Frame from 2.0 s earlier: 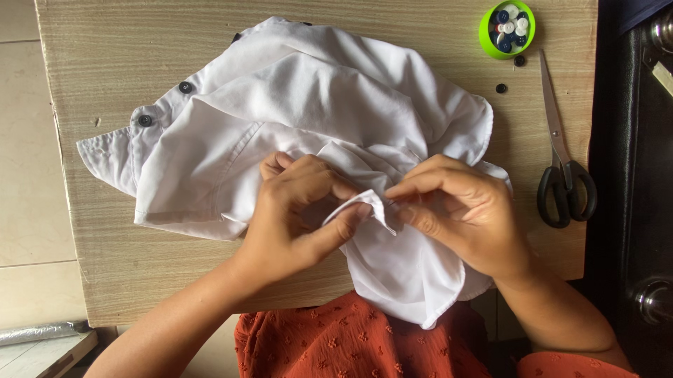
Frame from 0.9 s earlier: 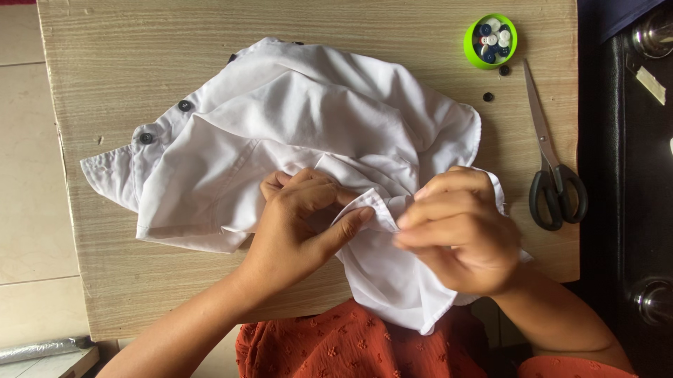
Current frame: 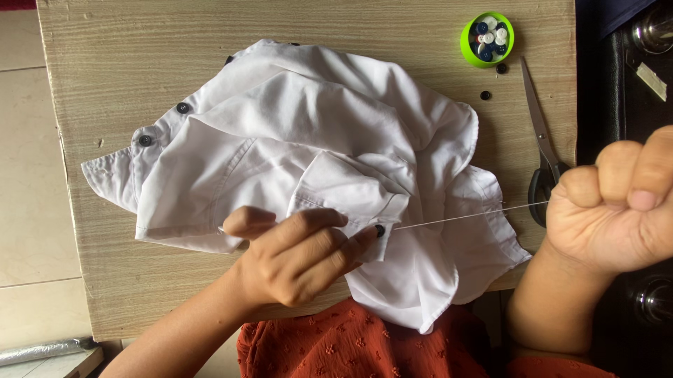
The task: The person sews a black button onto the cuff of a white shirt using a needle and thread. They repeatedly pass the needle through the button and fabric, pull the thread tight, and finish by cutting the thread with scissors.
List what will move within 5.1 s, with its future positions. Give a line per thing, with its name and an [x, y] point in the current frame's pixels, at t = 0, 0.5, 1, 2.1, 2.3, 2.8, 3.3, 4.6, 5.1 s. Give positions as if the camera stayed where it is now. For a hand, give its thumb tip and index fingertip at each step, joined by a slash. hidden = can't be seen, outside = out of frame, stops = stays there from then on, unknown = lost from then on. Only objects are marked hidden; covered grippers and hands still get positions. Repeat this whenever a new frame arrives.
sewing needle with white thread: [474, 223] [399, 251] hidden hidden hidden hidden [382, 238] hidden hidden
black button: [379, 231] [375, 245] [377, 248] [379, 254] [382, 255] [382, 254] hidden [375, 242] [374, 245]
left hand: [354, 237]/[366, 230] [349, 266]/[346, 256] [349, 284]/[351, 254] [337, 319]/[341, 250] [342, 319]/[316, 255] [374, 291]/[344, 243] [355, 227]/[350, 208] [368, 252]/[367, 247] [360, 257]/[361, 245]
right hand: outside/[644, 203] [425, 257]/[421, 249] [399, 261]/[408, 249] [400, 256]/[410, 253] [399, 259]/[400, 251] [397, 260]/[400, 254] [401, 256]/[404, 246] [392, 244]/[386, 229] [388, 243]/[394, 235]

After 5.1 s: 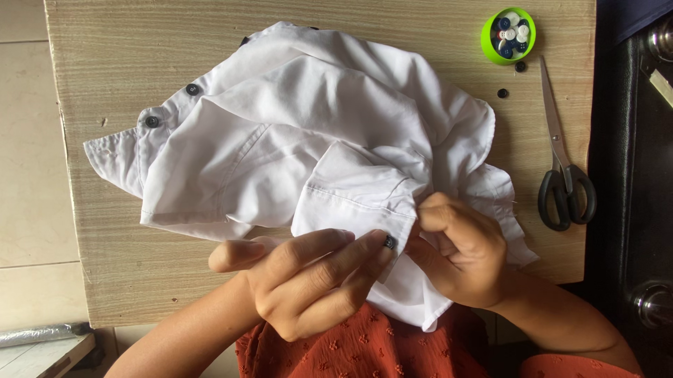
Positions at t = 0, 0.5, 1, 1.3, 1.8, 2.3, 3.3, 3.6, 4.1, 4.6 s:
sewing needle with white thread: hidden hidden [410, 229] [454, 206] outside [449, 267] [412, 241] [409, 235] [401, 216] [392, 197]
left hand: [375, 254]/[377, 242] [369, 262]/[374, 250] [359, 289]/[379, 236] [368, 260]/[389, 246] [373, 253]/[365, 257] [359, 260]/[389, 251] [369, 261]/[396, 249] [386, 251]/[394, 238] [381, 225]/[381, 212] [379, 216]/[380, 185]
right hand: [399, 240]/[406, 232] [407, 252]/[416, 232] [426, 253]/[431, 218] [435, 215]/[437, 213] outside/[672, 153] [479, 246]/[473, 243] [426, 243]/[430, 233] [416, 239]/[415, 224] [408, 232]/[403, 220] [392, 230]/[399, 217]

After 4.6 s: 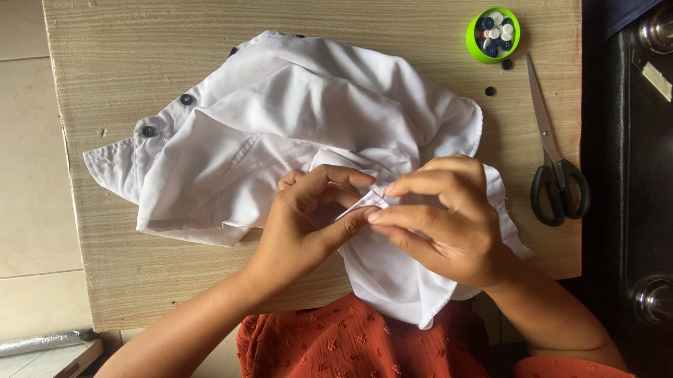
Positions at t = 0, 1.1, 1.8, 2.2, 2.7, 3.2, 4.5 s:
sewing needle with white thread: [379, 196] [661, 128] [385, 280] [387, 282] [387, 269] [381, 215] hidden
black button: hidden hidden [382, 243] [382, 245] hidden hidden [366, 228]
left hand: [367, 215]/[368, 186] [367, 208]/[366, 205] [363, 254]/[371, 264] [352, 265]/[361, 267] [361, 228]/[359, 210] [353, 215]/[343, 198] [356, 245]/[357, 236]
right hand: [380, 229]/[385, 216] [660, 145]/[657, 150] [391, 275]/[396, 262] [388, 275]/[394, 260] [386, 264]/[390, 255] [392, 231]/[408, 232] [385, 239]/[388, 230]

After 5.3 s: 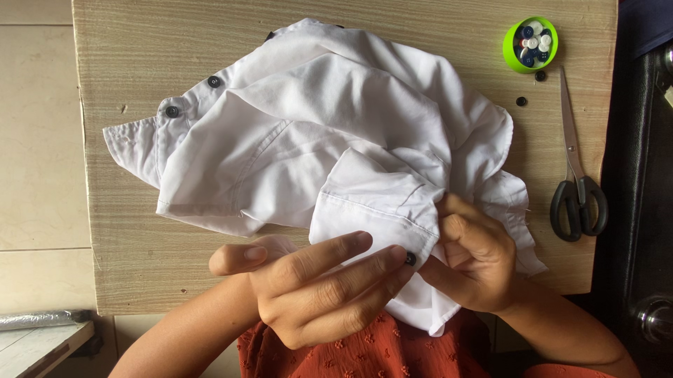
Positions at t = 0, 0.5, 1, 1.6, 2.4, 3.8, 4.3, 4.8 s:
white shirt: [350, 151] [357, 149] [356, 149] [355, 150] [358, 152] [357, 148] [360, 148] [363, 147]
sewing needle with white thread: hidden hidden hidden hidden [541, 187] [418, 253] [411, 248] [406, 254]
left hand: [357, 228]/[398, 262] [398, 313]/[382, 269] [371, 303]/[371, 270] [387, 292]/[399, 250] [377, 253]/[398, 251] [397, 270]/[398, 267] [400, 260]/[399, 259] [393, 265]/[396, 265]
right hand: [415, 257]/[418, 242] [422, 268]/[419, 250] [421, 261]/[428, 249] [420, 257]/[426, 246] [572, 168]/[559, 167] [423, 256]/[427, 245] [424, 238]/[430, 233] [418, 262]/[417, 252]

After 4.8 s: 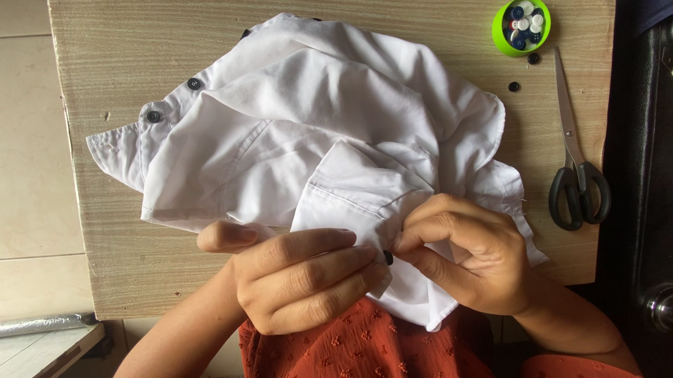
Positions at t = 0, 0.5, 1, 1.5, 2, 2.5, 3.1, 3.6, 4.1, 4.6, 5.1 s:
sewing needle with white thread: [392, 251] [391, 250] [392, 245] [395, 252] hidden hidden [396, 234] [395, 233] [400, 208] [422, 177] [482, 131]
black button: [388, 257] [384, 254] [384, 250] [390, 257] [396, 257] [395, 254] [394, 237] [394, 239] [394, 241] [394, 243] [386, 243]
left hand: [371, 266]/[374, 266] [375, 269]/[366, 264] [377, 259]/[370, 261] [376, 272]/[371, 267] [375, 271]/[373, 261] [359, 263]/[379, 253] [381, 245]/[382, 237] [375, 238]/[360, 217] [381, 248]/[379, 211] [380, 240]/[396, 235] [373, 236]/[391, 235]
right hand: [405, 259]/[403, 249] [407, 257]/[406, 244] [415, 241]/[411, 233] [410, 253]/[403, 247] [401, 254]/[398, 251] [400, 252]/[396, 249] [405, 249]/[425, 236] [405, 236]/[390, 227] [410, 220]/[400, 216] [444, 158]/[434, 168] [504, 121]/[494, 126]

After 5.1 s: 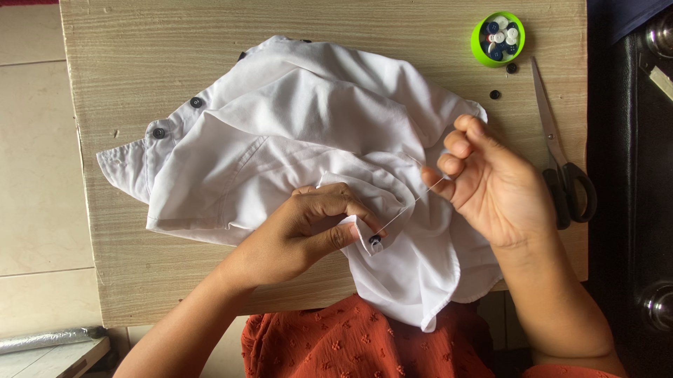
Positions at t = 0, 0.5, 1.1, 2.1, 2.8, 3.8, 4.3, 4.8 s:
sewing needle with white thread: [461, 136] [495, 116] [493, 113] [388, 214] [377, 230] [430, 203] [422, 190] [418, 179]
black button: [374, 240] [370, 244] [374, 247] [374, 249] [371, 236] [395, 184] [401, 182] [403, 185]
left hand: [362, 234]/[379, 233] [361, 236]/[375, 239] [363, 241]/[372, 250] [364, 244]/[369, 253] [351, 233]/[329, 227] [373, 169]/[357, 142] [376, 181]/[369, 156] [382, 185]/[373, 152]
right hand: [480, 127]/[470, 132] [510, 109]/[509, 118] [505, 109]/[508, 116] [396, 211]/[400, 206] [382, 244]/[384, 229] [473, 202]/[468, 204] [426, 191]/[416, 173] [422, 187]/[429, 165]

